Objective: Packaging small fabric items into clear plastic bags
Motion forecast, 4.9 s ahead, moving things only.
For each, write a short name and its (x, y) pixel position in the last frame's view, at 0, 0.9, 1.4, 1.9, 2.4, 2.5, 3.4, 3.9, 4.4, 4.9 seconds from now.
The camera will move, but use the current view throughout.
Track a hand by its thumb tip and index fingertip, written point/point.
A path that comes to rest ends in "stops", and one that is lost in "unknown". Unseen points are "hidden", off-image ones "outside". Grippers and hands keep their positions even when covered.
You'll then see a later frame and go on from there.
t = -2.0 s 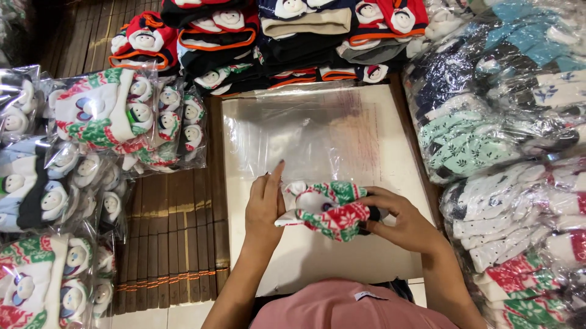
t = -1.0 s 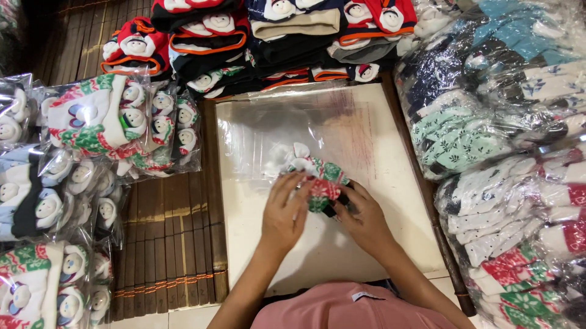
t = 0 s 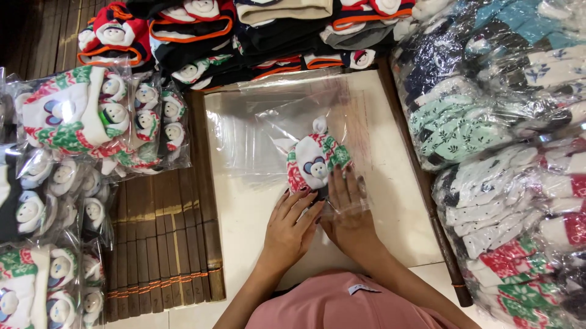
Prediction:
red and green patterned baby hat set: (317, 163) (322, 170) (314, 154) (299, 135) (304, 149) (304, 149) (302, 139) (300, 147) stops
clear plastic bag: (313, 155) (318, 164) (312, 145) (303, 138) (311, 160) (311, 161) (304, 145) stops
left hand: (317, 217)/(324, 200) (296, 214)/(286, 194) (277, 178)/(274, 162) (267, 189)/(268, 184) (266, 195)/(274, 198) (276, 194)/(277, 195) (253, 172)/(256, 165) (258, 196)/(254, 178) (269, 185)/(255, 166) (269, 173)/(256, 154)
right hand: (320, 206)/(325, 173) (370, 224)/(382, 206) (366, 145)/(362, 146) (368, 151)/(367, 154) (366, 166)/(361, 170) (360, 173)/(357, 180) (360, 161)/(359, 157) (353, 178)/(353, 170) (341, 151)/(346, 149) (336, 166)/(347, 141)

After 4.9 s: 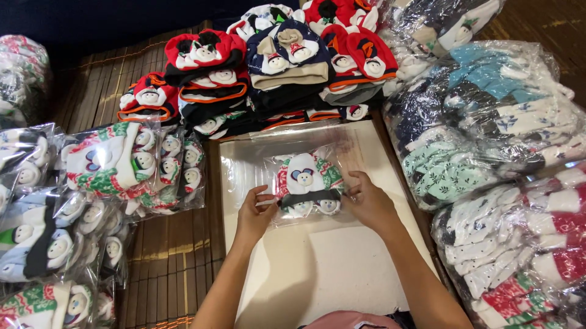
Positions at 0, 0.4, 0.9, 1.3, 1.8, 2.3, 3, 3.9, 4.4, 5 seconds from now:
red and green patterned baby hat set: (309, 183) (310, 180) (310, 172) (307, 181) (309, 194) (308, 197) (92, 116) (92, 143) stops
clear plastic bag: (309, 183) (310, 180) (310, 172) (307, 181) (310, 194) (309, 197) (95, 116) (95, 143) stops
left hand: (278, 205)/(267, 188) (282, 208)/(271, 185) (287, 201)/(267, 176) (278, 206)/(274, 192) (283, 211)/(280, 197) (283, 210)/(281, 197) (71, 151)/(64, 154) (73, 173)/(60, 184) (279, 209)/(270, 184) (276, 204)/(251, 179)
right hand: (341, 199)/(351, 177) (343, 189)/(345, 175) (345, 186)/(350, 169) (341, 190)/(348, 170) (338, 196)/(334, 190) (335, 199)/(337, 177) (347, 186)/(345, 171) (343, 188)/(340, 174) (330, 199)/(323, 181) (329, 197)/(326, 195)

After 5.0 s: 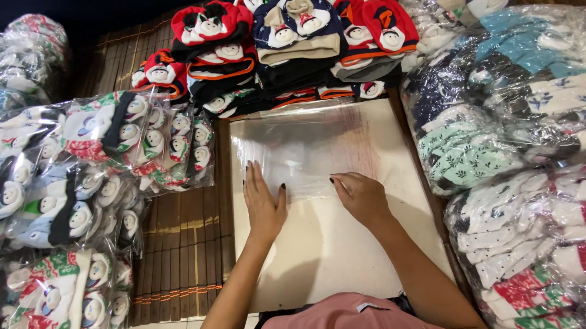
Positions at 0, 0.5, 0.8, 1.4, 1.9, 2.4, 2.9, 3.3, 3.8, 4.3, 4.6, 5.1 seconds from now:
clear plastic bag: (298, 155) (298, 165) (299, 167) (298, 167) (299, 169) (297, 168) (297, 163) (296, 166) (298, 160) stops
red baby hat with black brim: (211, 28) (211, 28) (211, 28) (211, 28) (211, 28) (211, 28) (211, 28) (211, 28) (211, 28) (198, 32) (200, 29) outside
left hand: (283, 188)/(257, 162) (288, 195)/(271, 171) (296, 201)/(268, 173) (301, 219)/(299, 190) (305, 228)/(296, 195) (293, 209)/(292, 202) (280, 203)/(282, 198) (282, 206)/(286, 189) (285, 204)/(286, 195) stops
right hand: (336, 182)/(334, 179) (320, 198)/(314, 190) (322, 200)/(320, 179) (324, 197)/(320, 180) (323, 200)/(324, 182) (322, 196)/(322, 179) (329, 195)/(325, 191) (328, 194)/(323, 190) (316, 183)/(315, 167) (215, 61)/(193, 12) (211, 36)/(208, 21) outside

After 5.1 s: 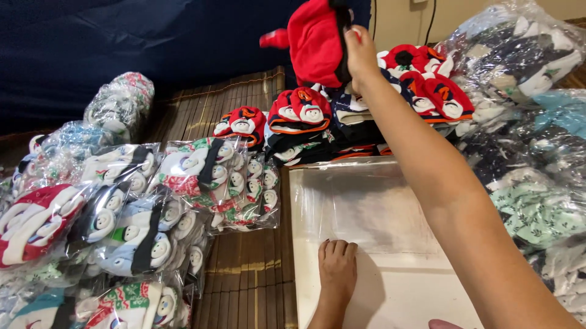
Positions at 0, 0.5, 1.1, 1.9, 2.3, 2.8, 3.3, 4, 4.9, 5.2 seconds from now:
red baby hat with black brim: (319, 44) (406, 127) (380, 216) (399, 213) (399, 213) (390, 211) (385, 213) stops
red bootie with snowman face: hidden hidden (390, 214) (451, 196) (403, 206) (428, 206) (427, 209) (404, 223) (410, 233) (407, 233)
left hand: (353, 252)/(354, 245) (354, 249)/(355, 242) (352, 247)/(354, 244) (377, 238)/(378, 217) (373, 232)/(371, 216) (378, 231)/(374, 215) (373, 227)/(372, 213) (377, 217)/(375, 204) stops
right hand: (351, 33)/(348, 28) (445, 129)/(428, 125) (379, 243)/(374, 219) (466, 209)/(467, 194) (402, 232)/(400, 212) (429, 229)/(429, 217) (425, 225)/(434, 218) (404, 238)/(404, 230) (395, 249)/(413, 223) (398, 251)/(406, 223)

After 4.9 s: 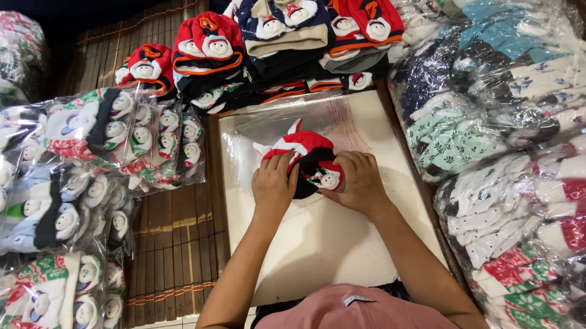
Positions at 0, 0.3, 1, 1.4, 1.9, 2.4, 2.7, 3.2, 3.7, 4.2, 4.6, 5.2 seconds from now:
red baby hat with black brim: (299, 159) (299, 159) (301, 159) (301, 159) (301, 157) (298, 156) (295, 167) (304, 159) (308, 150) (300, 152) (297, 153) (297, 157)
red bootie with snowman face: (279, 163) (278, 162) (283, 166) (284, 170) (289, 172) (282, 172) (309, 140) (319, 164) (310, 179) (298, 187) (299, 188) (302, 190)
left hand: (298, 164)/(294, 153) (297, 162)/(292, 151) (304, 170)/(301, 159) (305, 181)/(302, 167) (300, 197)/(272, 167) (291, 197)/(261, 171) (298, 198)/(271, 172) (297, 173)/(290, 177) (301, 168)/(297, 168) (290, 178)/(288, 177) (288, 182)/(287, 179) (295, 192)/(291, 181)
right hand: (319, 190)/(334, 163) (323, 192)/(328, 164) (324, 173)/(325, 159) (326, 170)/(329, 160) (306, 181)/(311, 161) (290, 194)/(292, 173) (317, 163)/(318, 153) (322, 177)/(327, 176) (305, 188)/(304, 173) (295, 193)/(291, 183) (293, 187)/(289, 182) (324, 185)/(328, 172)

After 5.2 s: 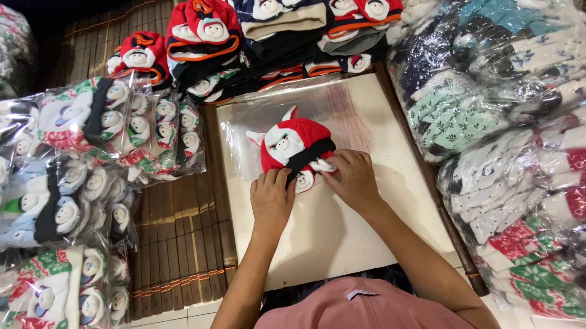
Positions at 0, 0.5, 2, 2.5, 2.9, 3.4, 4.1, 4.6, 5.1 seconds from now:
red baby hat with black brim: (296, 145) (292, 143) (290, 157) (291, 156) (287, 151) (316, 143) (325, 134) stops
red bootie with snowman face: (326, 164) (316, 159) (309, 183) (309, 186) (302, 184) hidden hidden hidden hidden
red bootie with snowman face: (302, 180) (302, 180) (286, 193) (292, 196) hidden hidden hidden hidden hidden
left hand: (295, 181)/(291, 171) (291, 181)/(290, 174) (271, 182)/(248, 168) (283, 183)/(263, 175) (291, 173)/(265, 159) (299, 184)/(280, 158) (295, 204)/(293, 182) (289, 185)/(289, 176) (284, 178)/(286, 161)
right hand: (324, 173)/(327, 160) (315, 163)/(316, 152) (313, 167)/(332, 154) (307, 172)/(322, 149) (300, 198)/(292, 162) (325, 156)/(332, 146) (334, 143)/(338, 139) stops

